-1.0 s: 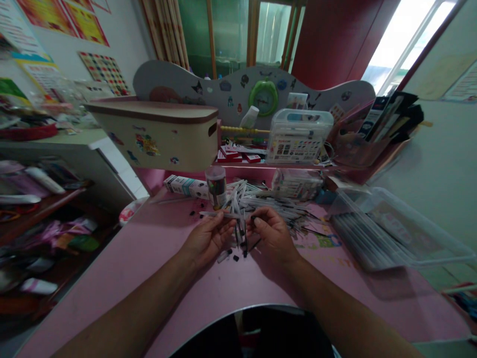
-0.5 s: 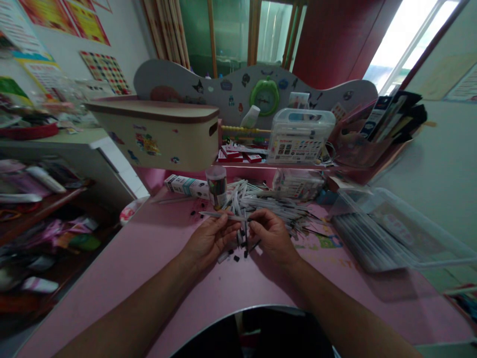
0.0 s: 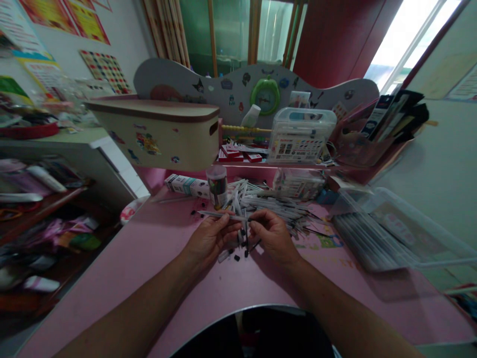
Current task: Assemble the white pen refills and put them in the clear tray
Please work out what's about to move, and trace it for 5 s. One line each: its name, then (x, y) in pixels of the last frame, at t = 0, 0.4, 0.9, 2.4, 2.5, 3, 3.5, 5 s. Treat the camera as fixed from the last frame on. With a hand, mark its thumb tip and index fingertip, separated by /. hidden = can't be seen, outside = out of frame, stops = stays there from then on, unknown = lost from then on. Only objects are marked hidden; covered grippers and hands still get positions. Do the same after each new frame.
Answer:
white pen: (223, 216) (223, 216) (224, 217) (226, 219) (226, 219) (224, 218) (223, 218) (234, 226)
translucent pen cap: (224, 256) (224, 256) (224, 256) (224, 256) (224, 256) (224, 256) (224, 256) (258, 209)
left hand: (229, 216)/(232, 215) (230, 218)/(233, 216) (230, 217)/(233, 216) (236, 222)/(235, 217) (236, 222)/(236, 217) (236, 221)/(235, 216) (236, 222)/(235, 217) (241, 227)/(242, 230)

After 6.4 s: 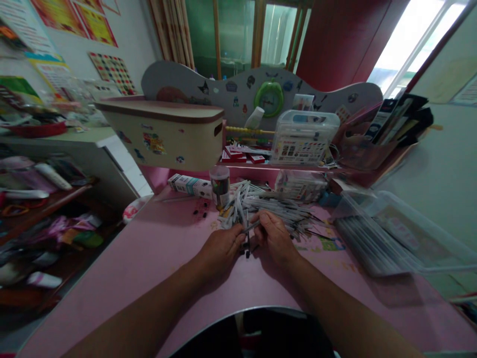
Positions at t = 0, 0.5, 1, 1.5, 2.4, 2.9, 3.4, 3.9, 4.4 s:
white pen: (247, 229) (248, 228) (245, 226) (349, 203) hidden hidden hidden hidden hidden
left hand: (246, 237)/(249, 247) (248, 237)/(252, 248) (242, 232)/(242, 236) (225, 214)/(225, 199) (222, 212)/(223, 204) unknown

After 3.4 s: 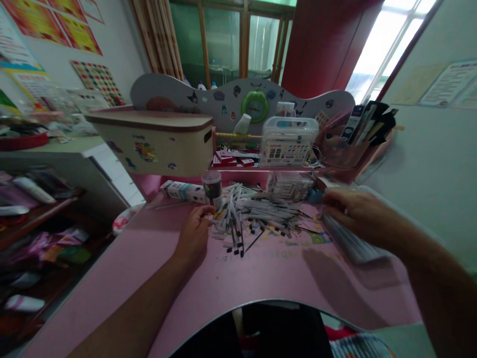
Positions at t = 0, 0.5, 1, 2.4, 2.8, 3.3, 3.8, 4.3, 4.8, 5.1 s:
white pen: hidden hidden hidden (216, 212) (218, 212) (224, 223) (224, 221) (226, 221) (232, 225) (220, 216)
thin pen refill: hidden hidden hidden hidden hidden (256, 214) (255, 224) (246, 224) hidden hidden
right hand: (325, 207)/(324, 209) (271, 224)/(266, 220) (272, 220)/(271, 220) (247, 242)/(241, 243) (244, 238)/(243, 240) (260, 217)/(251, 214) (261, 222)/(261, 222) (258, 226)/(253, 228) (246, 243)/(243, 223) (249, 241)/(248, 245)

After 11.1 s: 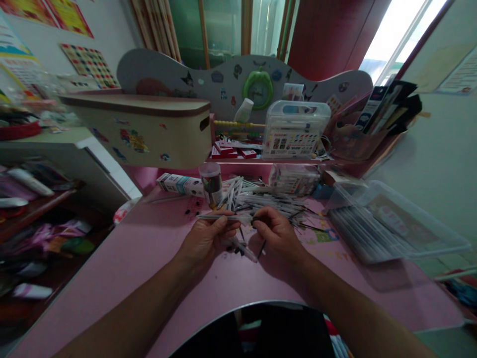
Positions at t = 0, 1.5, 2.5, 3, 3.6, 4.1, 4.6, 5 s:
left hand: (229, 218)/(229, 214) (219, 210)/(221, 212) (227, 217)/(228, 213) (228, 219)/(230, 215) (229, 219)/(231, 215) stops
right hand: (252, 224)/(255, 223) (246, 231)/(243, 231) (251, 225)/(257, 217) (250, 224)/(255, 225) (252, 223)/(256, 226) stops

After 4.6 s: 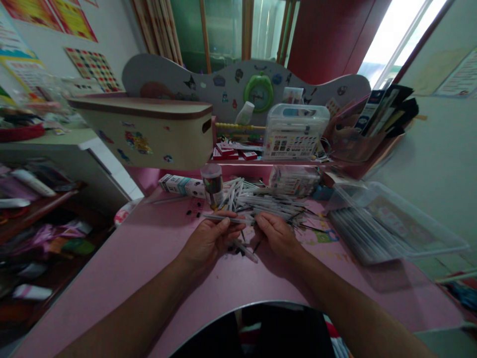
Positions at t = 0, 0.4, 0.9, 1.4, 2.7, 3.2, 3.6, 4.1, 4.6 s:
white pen: (227, 219) (226, 220) (220, 217) (197, 215) (212, 225) (215, 233) (224, 229) (239, 229) (241, 228)
translucent pen cap: (252, 257) (252, 257) (252, 257) hidden hidden hidden (243, 224) (252, 217) hidden
left hand: (233, 220)/(233, 215) (233, 220)/(233, 217) (228, 216)/(229, 214) (195, 199)/(202, 210) (217, 207)/(223, 216) (222, 212)/(229, 220) (233, 220)/(237, 221) (246, 233)/(250, 235) (243, 236)/(246, 244)
right hand: (254, 219)/(259, 230) (253, 222)/(258, 229) (252, 223)/(254, 227) (249, 253)/(245, 249) (236, 237)/(234, 235) (237, 237)/(235, 233) (248, 225)/(243, 214) (253, 215)/(253, 213) (247, 225)/(243, 225)

